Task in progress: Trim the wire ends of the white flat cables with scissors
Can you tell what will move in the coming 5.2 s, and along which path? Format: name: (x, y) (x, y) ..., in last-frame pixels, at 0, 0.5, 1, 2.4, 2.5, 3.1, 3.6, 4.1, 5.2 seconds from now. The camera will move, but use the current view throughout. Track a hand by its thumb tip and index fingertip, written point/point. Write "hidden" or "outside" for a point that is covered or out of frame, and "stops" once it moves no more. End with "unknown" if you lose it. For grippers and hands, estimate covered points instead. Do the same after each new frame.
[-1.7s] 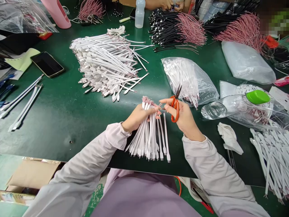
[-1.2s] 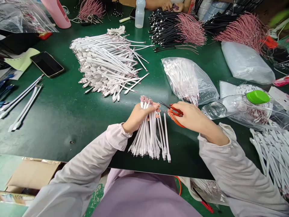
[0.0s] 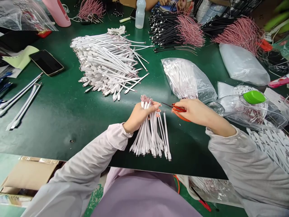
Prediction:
orange-handled scissors: (177, 109) (176, 110) (175, 110) (172, 109) (168, 110) (167, 110) (167, 106) (166, 106) (164, 107)
left hand: (163, 105)/(159, 106) (161, 105)/(159, 107) (161, 106)/(158, 107) (161, 110)/(153, 111) (161, 110)/(153, 111) (161, 109)/(154, 111) (164, 112)/(154, 111) (161, 111)/(158, 110) (159, 114)/(157, 114)
right hand: (174, 112)/(182, 115) (171, 112)/(181, 115) (170, 112)/(181, 114) (165, 108)/(158, 106) (164, 109)/(158, 106) (165, 107)/(157, 104) (163, 105)/(160, 105) (161, 106)/(160, 107) (158, 108)/(159, 109)

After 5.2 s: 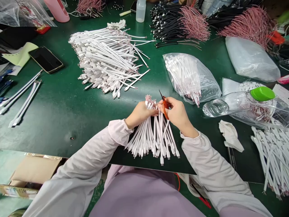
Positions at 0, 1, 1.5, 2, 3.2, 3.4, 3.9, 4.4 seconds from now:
orange-handled scissors: (165, 105) (174, 106) (174, 100) (168, 107) (168, 105) (171, 103) (176, 102) (168, 108)
left hand: (159, 111)/(157, 112) (160, 103)/(158, 105) (161, 108)/(162, 104) (161, 106)/(158, 107) (162, 108)/(157, 107) (162, 108)/(157, 108) (159, 108)/(157, 107) (159, 108)/(154, 109)
right hand: (159, 106)/(160, 106) (168, 108)/(170, 107) (163, 104)/(165, 102) (165, 105)/(159, 102) (163, 103)/(157, 96) (163, 101)/(158, 97) (168, 100)/(166, 93) (163, 105)/(155, 100)

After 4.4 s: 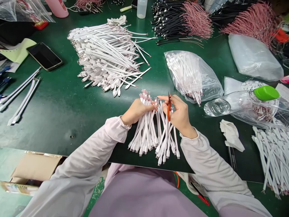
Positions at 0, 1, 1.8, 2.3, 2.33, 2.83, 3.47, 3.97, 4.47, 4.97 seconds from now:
orange-handled scissors: (169, 107) (171, 100) (174, 103) (168, 106) (168, 106) (169, 106) (169, 106) (169, 106) (171, 103) (170, 105)
left hand: (160, 107)/(155, 108) (160, 107)/(156, 106) (159, 106)/(157, 107) (157, 102)/(155, 103) (157, 102)/(155, 102) (157, 98)/(155, 102) (160, 98)/(155, 102) (160, 98)/(156, 102) unknown
right hand: (164, 104)/(157, 99) (159, 101)/(159, 103) (168, 100)/(164, 93) (165, 103)/(158, 98) (165, 103)/(159, 98) (169, 108)/(171, 110) (168, 108)/(174, 111) (168, 107)/(173, 113) (165, 103)/(159, 96) (165, 104)/(158, 99)

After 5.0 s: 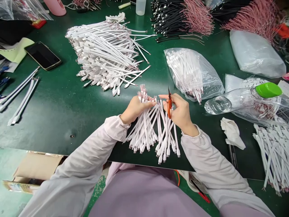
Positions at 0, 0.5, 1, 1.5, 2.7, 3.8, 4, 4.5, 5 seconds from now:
orange-handled scissors: (170, 104) (166, 105) (170, 97) (160, 114) (170, 103) (167, 103) (166, 105) (167, 103) (165, 107)
left hand: (158, 103)/(152, 104) (158, 103)/(151, 104) (157, 110)/(151, 109) (154, 101)/(151, 105) (156, 107)/(150, 107) stops
right hand: (165, 102)/(158, 97) (163, 102)/(158, 99) (159, 100)/(160, 103) (157, 110)/(155, 111) (161, 103)/(158, 96) (164, 102)/(158, 98) (162, 103)/(157, 98) (162, 103)/(157, 99) (160, 105)/(155, 101)

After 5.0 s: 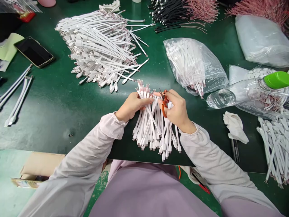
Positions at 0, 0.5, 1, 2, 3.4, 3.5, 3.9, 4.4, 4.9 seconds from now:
orange-handled scissors: (164, 103) (166, 99) (170, 97) (173, 99) (174, 99) (175, 99) (175, 98) stops
left hand: (155, 100)/(151, 101) (155, 99)/(151, 100) (156, 99)/(151, 99) (158, 94)/(156, 96) (157, 93)/(157, 95) (158, 93)/(156, 96) (160, 94)/(157, 97) stops
right hand: (160, 101)/(154, 97) (160, 97)/(155, 91) (164, 94)/(159, 89) (171, 101)/(175, 104) (171, 100)/(180, 104) (171, 100)/(181, 104) (173, 99)/(178, 103) (173, 100)/(181, 103) (174, 99)/(182, 102)

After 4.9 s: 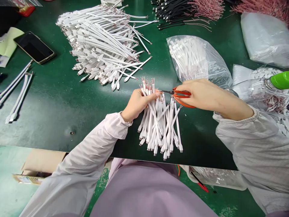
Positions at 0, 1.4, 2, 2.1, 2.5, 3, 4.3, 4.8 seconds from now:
orange-handled scissors: (179, 95) (177, 89) (175, 91) (175, 91) (166, 93) (178, 88) (173, 92) (177, 88)
left hand: (163, 93)/(161, 96) (162, 100)/(160, 96) (160, 101)/(156, 100) (160, 101)/(152, 102) (160, 103)/(155, 101) (165, 101)/(156, 101) (164, 98)/(162, 96) (165, 100)/(157, 100)
right hand: (177, 98)/(185, 101) (169, 92)/(172, 95) (167, 93)/(168, 95) (169, 92)/(167, 93) (159, 94)/(162, 96) (163, 89)/(169, 95) (160, 98)/(159, 94) (165, 92)/(162, 92)

